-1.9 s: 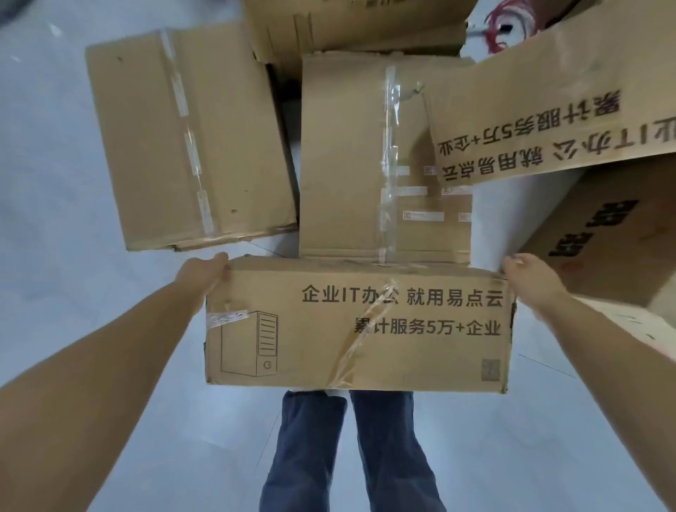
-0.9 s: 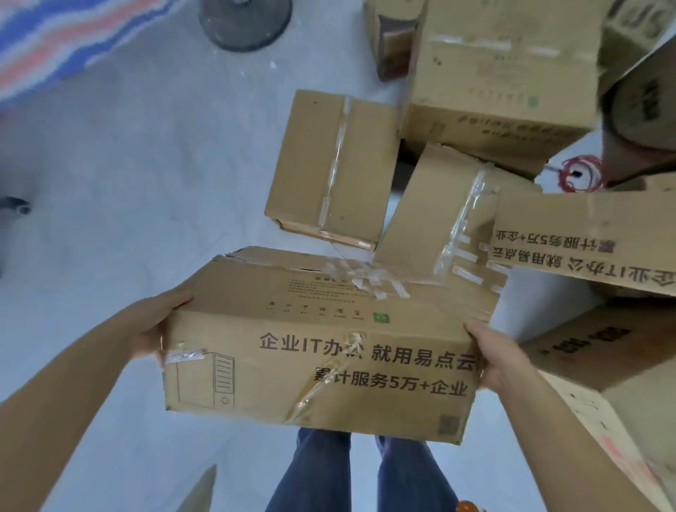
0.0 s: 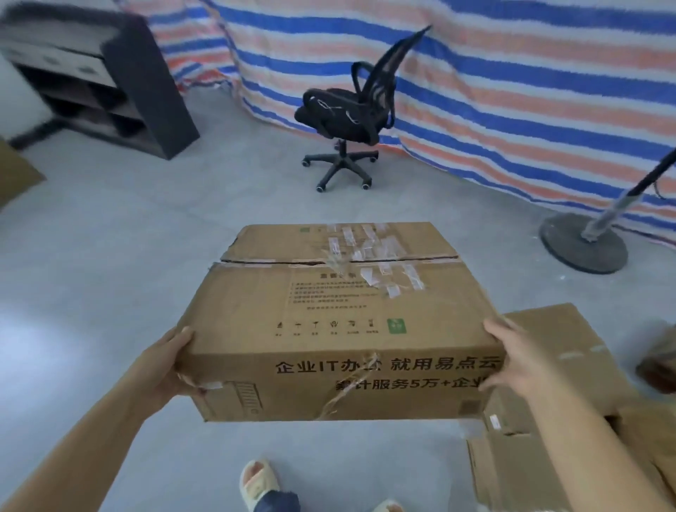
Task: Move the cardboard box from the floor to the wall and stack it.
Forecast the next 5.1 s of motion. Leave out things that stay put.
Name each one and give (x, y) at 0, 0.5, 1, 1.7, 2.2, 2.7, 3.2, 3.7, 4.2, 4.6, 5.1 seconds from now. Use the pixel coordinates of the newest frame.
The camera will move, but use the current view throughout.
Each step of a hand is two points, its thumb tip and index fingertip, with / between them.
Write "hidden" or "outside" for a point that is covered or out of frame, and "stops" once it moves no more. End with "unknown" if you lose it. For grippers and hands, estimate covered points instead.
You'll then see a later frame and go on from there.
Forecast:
cardboard box with many tape scraps: (340, 322) (79, 307) outside outside outside outside outside outside outside outside outside
left hand: (191, 328)/(201, 326) outside outside outside outside outside outside outside outside outside outside
right hand: (481, 321)/(477, 315) (227, 250)/(219, 248) (70, 228)/(76, 228) outside outside outside outside outside outside outside outside

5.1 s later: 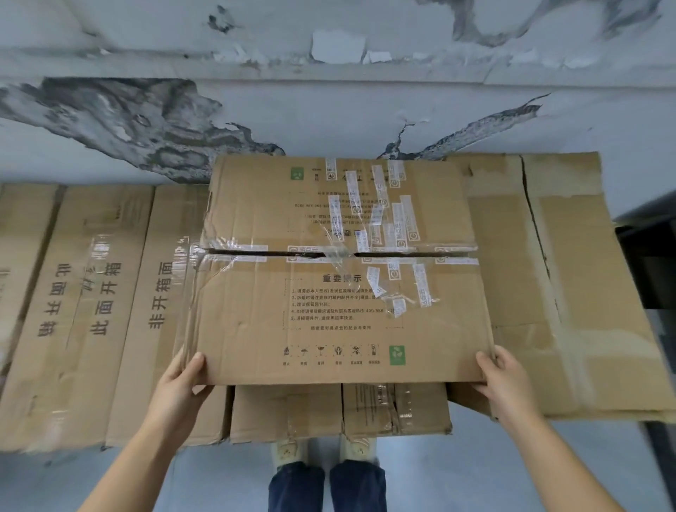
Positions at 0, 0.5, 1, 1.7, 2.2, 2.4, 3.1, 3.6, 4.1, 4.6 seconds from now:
cardboard box with many tape scraps: (340, 270) (350, 291) (312, 378) (312, 378) (312, 378) hidden hidden hidden hidden hidden
left hand: (199, 354)/(184, 346) (193, 358)/(193, 327) outside unknown
right hand: (478, 354)/(472, 351) (486, 375)/(498, 331) outside unknown

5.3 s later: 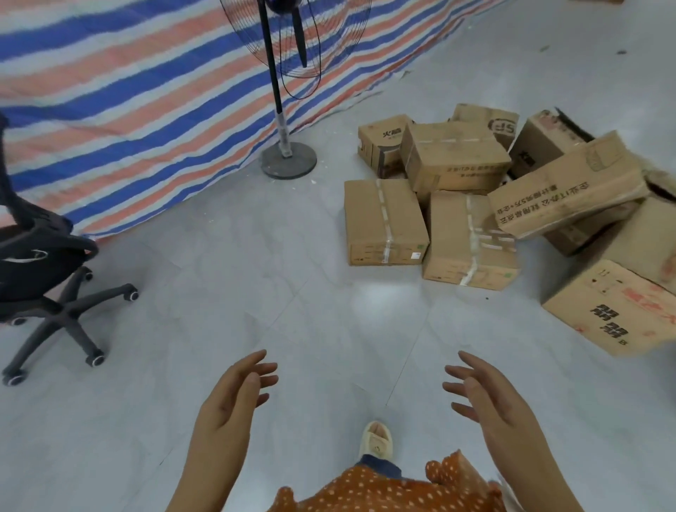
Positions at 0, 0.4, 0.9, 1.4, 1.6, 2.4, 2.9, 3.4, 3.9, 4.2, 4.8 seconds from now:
plain-topped cardboard box with one tape strip: (384, 222) (384, 222) (384, 222) (384, 222) (384, 222) (382, 219) (364, 196) (373, 133) (368, 96) (347, 102) (280, 161)
left hand: (250, 373)/(269, 352) (261, 220)/(272, 208) (245, 70)/(257, 76) (314, 52)/(320, 58) (338, 77)/(344, 79) (356, 179)/(350, 179) (358, 150)/(349, 152) (337, 86)/(330, 87) (307, 62)/(306, 65) (280, 89)/(285, 99) (253, 206)/(277, 213)
right hand: (465, 374)/(454, 353) (406, 216)/(399, 204) (360, 128)/(360, 123) (386, 112)/(387, 114) (397, 120)/(399, 124) (366, 237)/(368, 245) (385, 216)/(378, 219) (409, 132)/(404, 138) (434, 81)/(428, 88) (411, 70)/(408, 76) (299, 98)/(304, 106)

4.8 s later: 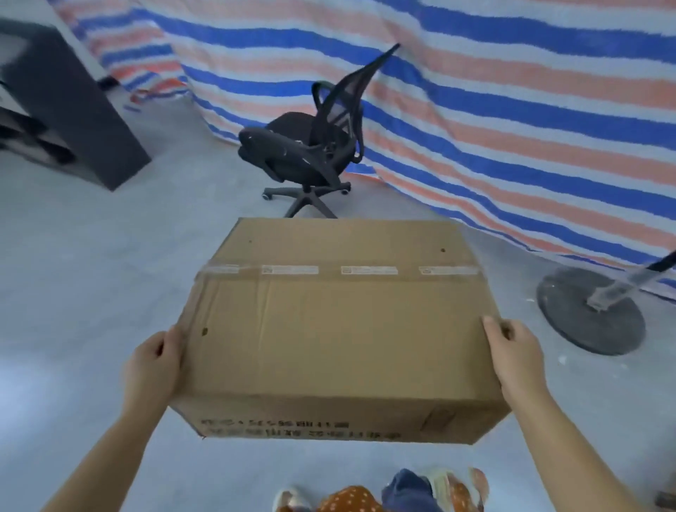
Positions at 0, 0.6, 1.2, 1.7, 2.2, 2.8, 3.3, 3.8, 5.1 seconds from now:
plain-topped cardboard box with one tape strip: (338, 327) (44, 391) outside outside outside outside outside outside outside
left hand: (171, 329)/(168, 364) outside outside outside outside outside outside outside outside
right hand: (489, 315)/(486, 328) (168, 277)/(180, 292) outside/(12, 217) outside outside outside outside outside outside

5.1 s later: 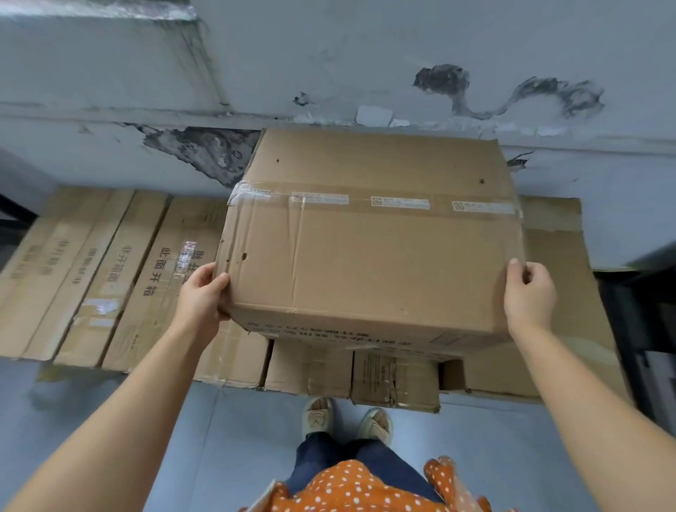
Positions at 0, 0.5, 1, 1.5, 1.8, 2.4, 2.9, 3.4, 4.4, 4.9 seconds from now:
plain-topped cardboard box with one tape strip: (370, 241) (371, 240) (358, 254) (358, 254) (358, 254) hidden hidden hidden hidden hidden
left hand: (225, 275)/(232, 265) (229, 284)/(208, 258) (205, 290)/(215, 266) (288, 498)/(314, 502) outside unknown
right hand: (516, 259)/(512, 270) (507, 270)/(521, 269) (453, 424)/(473, 389) outside outside unknown

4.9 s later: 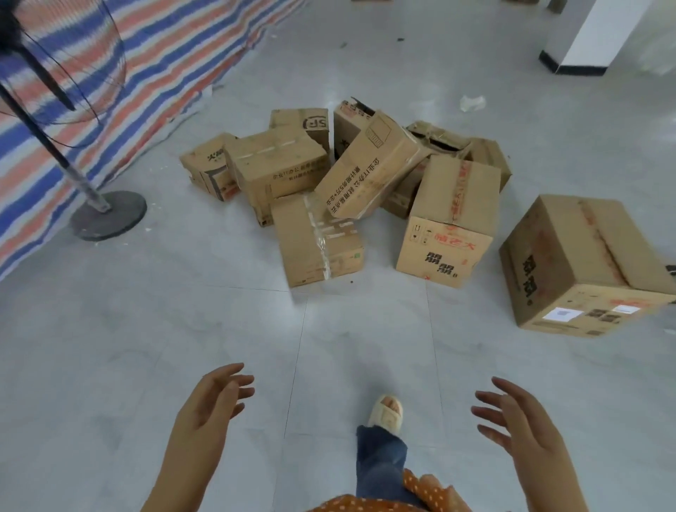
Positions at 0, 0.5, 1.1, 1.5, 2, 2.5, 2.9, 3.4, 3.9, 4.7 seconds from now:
cardboard box with crossed tape: (371, 168) (371, 168) (371, 168) (367, 167) (380, 194) (377, 184) (345, 166) (311, 152) (322, 178) (461, 398)
left hand: (230, 385)/(248, 369) (317, 194)/(325, 187) (306, 107)/(310, 106) (315, 139)/(318, 143) (318, 183)/(318, 191) (316, 168)/(316, 168) (276, 141)/(273, 146) (262, 124)/(251, 132) (319, 164)/(310, 180) unknown
right hand: (503, 394)/(488, 380) (473, 165)/(465, 160) (403, 76)/(396, 72) (377, 91)/(380, 95) (376, 108)/(380, 108) (391, 104)/(388, 110) (383, 89)/(382, 90) (361, 77)/(358, 80) (350, 89)/(344, 91) (400, 224)/(392, 235)

